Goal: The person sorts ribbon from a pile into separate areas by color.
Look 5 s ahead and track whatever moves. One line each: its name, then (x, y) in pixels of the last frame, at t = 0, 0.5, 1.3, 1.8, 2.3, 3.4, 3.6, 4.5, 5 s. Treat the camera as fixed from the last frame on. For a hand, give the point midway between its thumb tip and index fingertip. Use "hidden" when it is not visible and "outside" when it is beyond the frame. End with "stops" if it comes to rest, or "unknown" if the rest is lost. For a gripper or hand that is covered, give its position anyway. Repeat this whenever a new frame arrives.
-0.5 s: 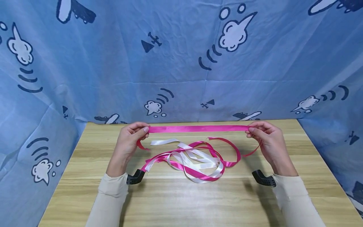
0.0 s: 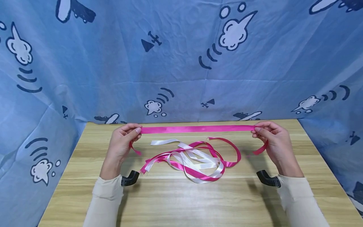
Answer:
pink satin ribbon: (197, 129) (196, 129) (191, 129) (189, 131) (187, 133) (183, 135) (183, 136) (183, 135) (185, 133)
left hand: (147, 128) (139, 128) (125, 129) (116, 131) (111, 133) (99, 135) (98, 135) (100, 134) (106, 133)
right hand: (260, 126) (266, 126) (269, 126) (274, 127) (276, 129) (280, 131) (280, 131) (279, 130) (277, 128)

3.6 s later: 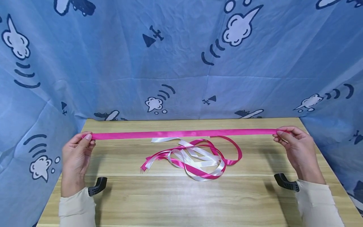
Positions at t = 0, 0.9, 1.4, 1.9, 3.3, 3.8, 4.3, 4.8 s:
pink satin ribbon: (184, 134) (184, 133) (186, 131) (187, 127) (191, 123) stops
left hand: (99, 132) (100, 132) (106, 130) (115, 126) (130, 121) stops
right hand: (283, 130) (282, 129) (279, 127) (271, 123) (262, 118) (262, 118) (262, 120) (265, 119)

